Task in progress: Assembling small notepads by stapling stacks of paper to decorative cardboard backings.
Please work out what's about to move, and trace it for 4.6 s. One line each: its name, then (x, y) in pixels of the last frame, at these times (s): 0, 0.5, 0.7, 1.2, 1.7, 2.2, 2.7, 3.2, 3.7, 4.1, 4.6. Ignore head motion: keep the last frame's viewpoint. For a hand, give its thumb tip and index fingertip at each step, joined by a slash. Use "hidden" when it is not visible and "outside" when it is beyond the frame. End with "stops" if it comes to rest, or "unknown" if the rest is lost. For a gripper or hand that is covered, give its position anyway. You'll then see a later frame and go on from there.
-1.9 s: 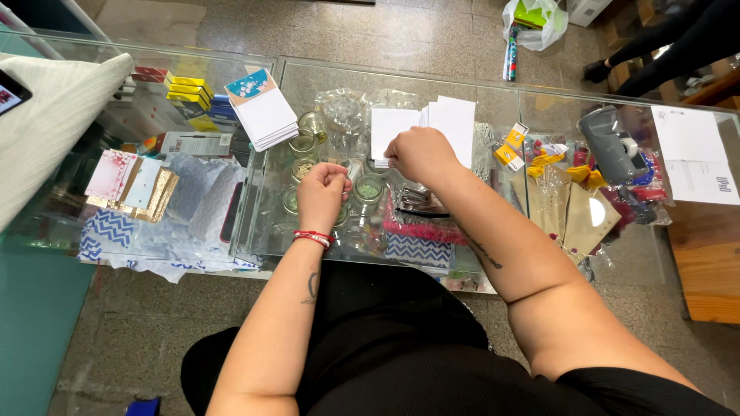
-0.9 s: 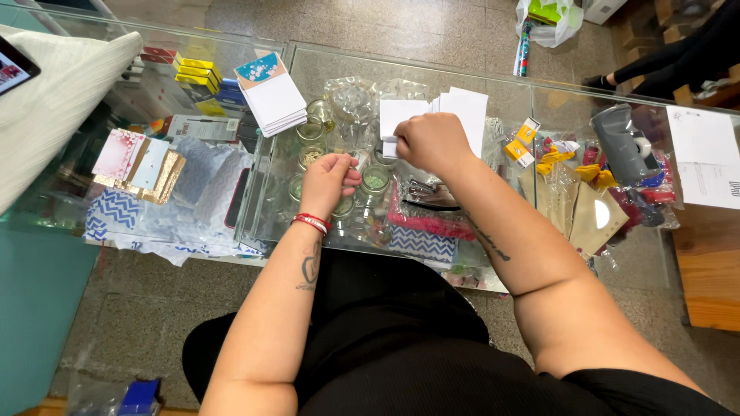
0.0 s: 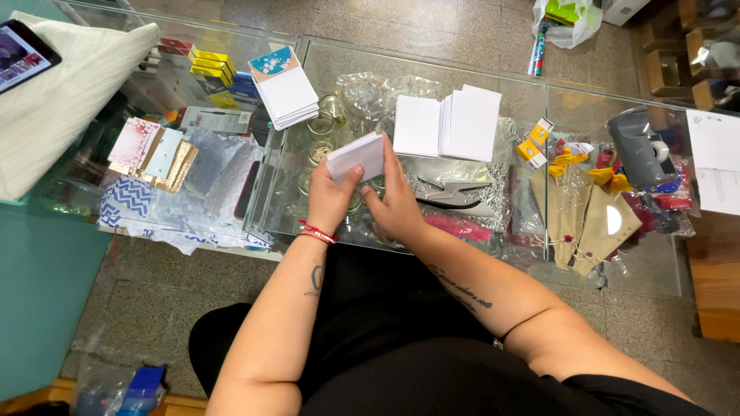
small stack of white paper: (355, 157) (359, 170) (357, 164) (353, 161) (337, 157) (337, 158) (339, 160) (345, 165) (335, 155) (351, 157) (347, 157)
left hand: (361, 166)/(355, 156) (369, 176)/(366, 164) (367, 172)/(361, 158) (363, 170)/(360, 160) (351, 163)/(339, 161) (350, 163)/(332, 159) (351, 165)/(324, 147) (353, 156)/(333, 144) (337, 160)/(326, 144) (349, 166)/(341, 148) (346, 167)/(332, 149)
right hand: (366, 191)/(384, 138) (370, 194)/(376, 146) (370, 194)/(379, 144) (363, 192)/(366, 148) (404, 156)/(396, 138) (408, 147)/(400, 143) (411, 147)/(404, 146) (409, 135)/(394, 117) (357, 187)/(354, 148) (362, 186)/(371, 134) (361, 188)/(376, 134)

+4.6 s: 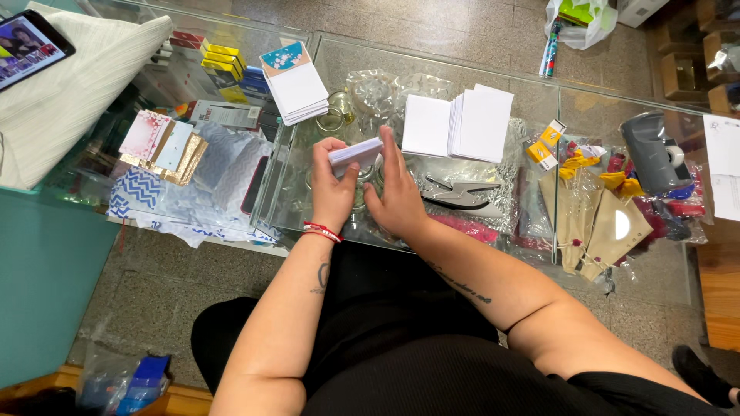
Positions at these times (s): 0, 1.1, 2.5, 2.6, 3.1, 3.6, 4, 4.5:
small stack of white paper: (356, 154) (361, 159) (357, 157) (355, 157) (356, 159) (355, 157) (355, 157) (348, 177)
light blue cardboard backing: (175, 144) (175, 144) (175, 144) (175, 144) (175, 144) (175, 144) (170, 137) (326, 149)
left hand: (354, 164)/(341, 146) (354, 167)/(348, 149) (347, 170)/(342, 148) (346, 170)/(341, 148) (347, 174)/(340, 147) (191, 159)/(170, 146) (183, 158)/(156, 145) (315, 166)/(314, 148)
right hand: (369, 186)/(386, 131) (377, 163)/(372, 165) (369, 168)/(371, 164) (369, 170)/(374, 168) (367, 167)/(373, 169) (371, 169)/(375, 171) (372, 172)/(375, 171) (367, 180)/(359, 171)

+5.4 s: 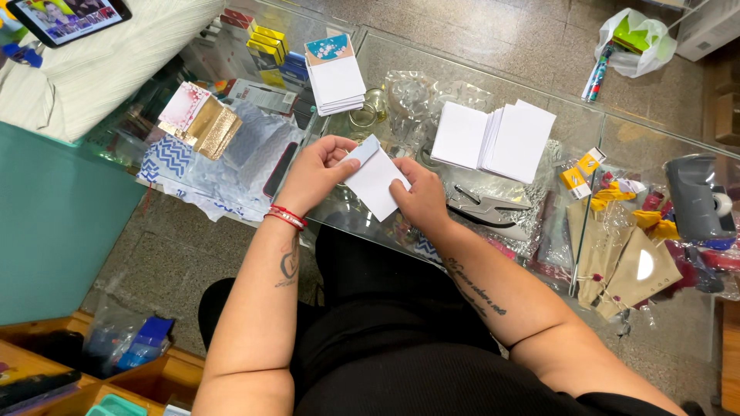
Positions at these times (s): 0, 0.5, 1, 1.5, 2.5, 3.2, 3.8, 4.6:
small stack of white paper: (377, 181) (379, 183) (381, 186) (381, 188) (379, 138) (387, 146) (360, 124) (376, 140)
light blue cardboard backing: (362, 153) (366, 155) (369, 159) (365, 162) (353, 155) (380, 174) (378, 154) (397, 168)
black and silver plier stapler: (486, 209) (486, 209) (486, 209) (486, 209) hidden hidden (479, 209) (413, 191)
left hand: (355, 166)/(354, 150) (359, 162)/(363, 157) (368, 168)/(354, 181) (369, 168)/(365, 181) (357, 148)/(361, 161) (372, 174)/(367, 168) (367, 161)/(364, 156) (383, 174)/(381, 165)
right hand: (394, 183)/(384, 168) (395, 183)/(384, 167) (396, 182)/(383, 169) (397, 185)/(383, 161) (406, 163)/(407, 147) (403, 166)/(396, 168) (464, 218)/(491, 184) (399, 198)/(415, 182)

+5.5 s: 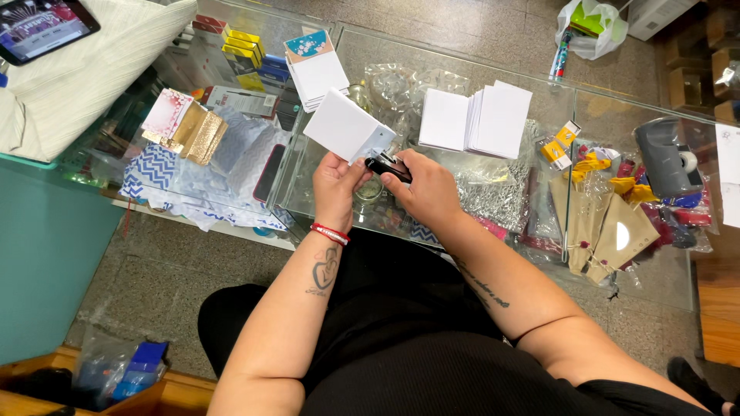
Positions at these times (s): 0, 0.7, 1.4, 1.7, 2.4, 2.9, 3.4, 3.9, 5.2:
small stack of white paper: (346, 128) (349, 131) (332, 133) (324, 125) (325, 138) (333, 138) (321, 115) (312, 66) (317, 69)
light blue cardboard backing: (375, 144) (378, 143) (363, 144) (340, 146) (336, 168) (322, 164) (331, 120) (303, 38) (309, 42)
black and silver plier stapler: (397, 170) (401, 163) (404, 173) (398, 183) (390, 194) (398, 181) (398, 181) (398, 181) (438, 188)
left hand: (364, 157)/(357, 148) (367, 161)/(358, 149) (356, 156)/(355, 157) (337, 155)/(328, 149) (339, 172)/(330, 165) (333, 169)/(329, 164) (310, 153)/(277, 129) (324, 160)/(322, 147) (329, 163)/(333, 157)
right hand: (381, 176)/(397, 165) (386, 167)/(408, 168) (394, 188)/(410, 160) (392, 199)/(410, 166) (388, 199)/(399, 159) (347, 159)/(325, 126) (338, 117)/(336, 108) (316, 60)/(320, 51) (426, 200)/(420, 176)

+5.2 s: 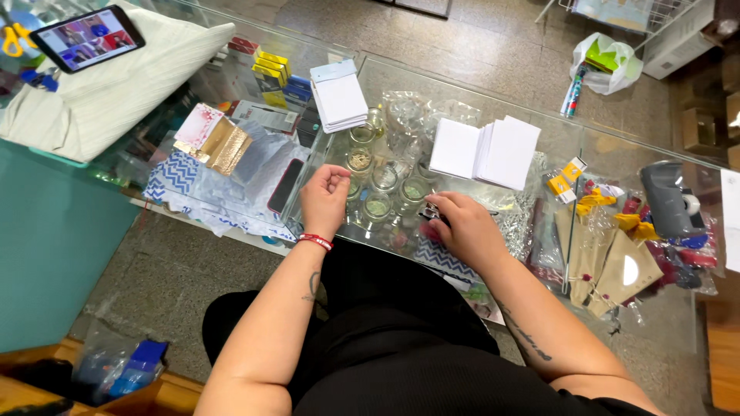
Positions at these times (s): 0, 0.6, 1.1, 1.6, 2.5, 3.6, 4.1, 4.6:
black and silver plier stapler: (445, 214) (482, 212) stops
small stack of white paper: (456, 147) (456, 147) (455, 140) (449, 121) (362, 176) (362, 179) (366, 181) (359, 174)
left hand: (344, 181)/(348, 176) (358, 186)/(361, 185) (358, 186)/(361, 185) (372, 191)/(376, 186) (355, 172)/(355, 168) (356, 174)/(356, 168) (361, 174)/(355, 161) (354, 171)/(346, 158)
right hand: (433, 223)/(429, 200) (446, 173)/(446, 163) (447, 169)/(450, 168) (460, 133)/(457, 130) (449, 174)/(447, 171) (448, 169)/(449, 168) (447, 149)/(450, 150) (362, 210)/(360, 205)

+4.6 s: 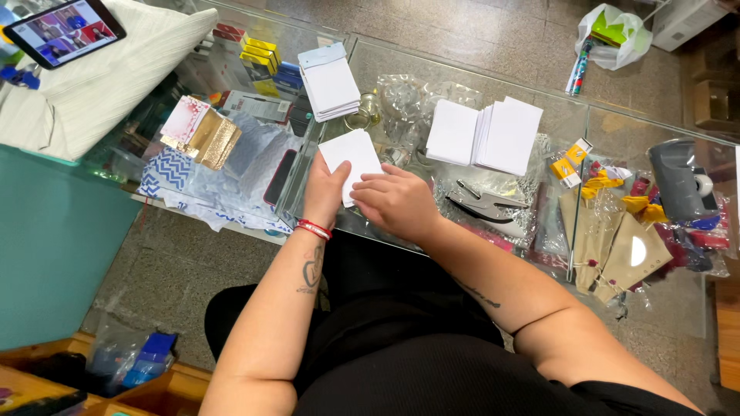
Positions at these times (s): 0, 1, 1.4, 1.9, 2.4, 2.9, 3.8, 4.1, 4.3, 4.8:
small stack of white paper: (351, 163) (364, 163) (366, 164) (363, 163) (366, 162) (366, 162) (362, 165) (359, 176) (358, 181) (362, 188)
gold cardboard backing: (206, 131) (206, 131) (206, 131) (206, 131) (206, 131) (206, 131) (218, 129) (311, 138) (346, 149) (341, 167)
left hand: (348, 159)/(340, 146) (354, 176)/(349, 157) (353, 175)/(352, 159) (354, 174)/(352, 157) (355, 172)/(355, 160) (354, 175)/(350, 157) (224, 153)/(208, 134) (299, 156)/(296, 137) (328, 173)/(331, 156) (340, 192)/(338, 159)
right hand: (357, 201)/(355, 195) (376, 170)/(377, 169) (381, 175)/(389, 135) (372, 186)/(376, 141) (379, 171)/(377, 167) (375, 169)/(381, 168) (376, 176)/(374, 161) (375, 179)/(367, 163) stops

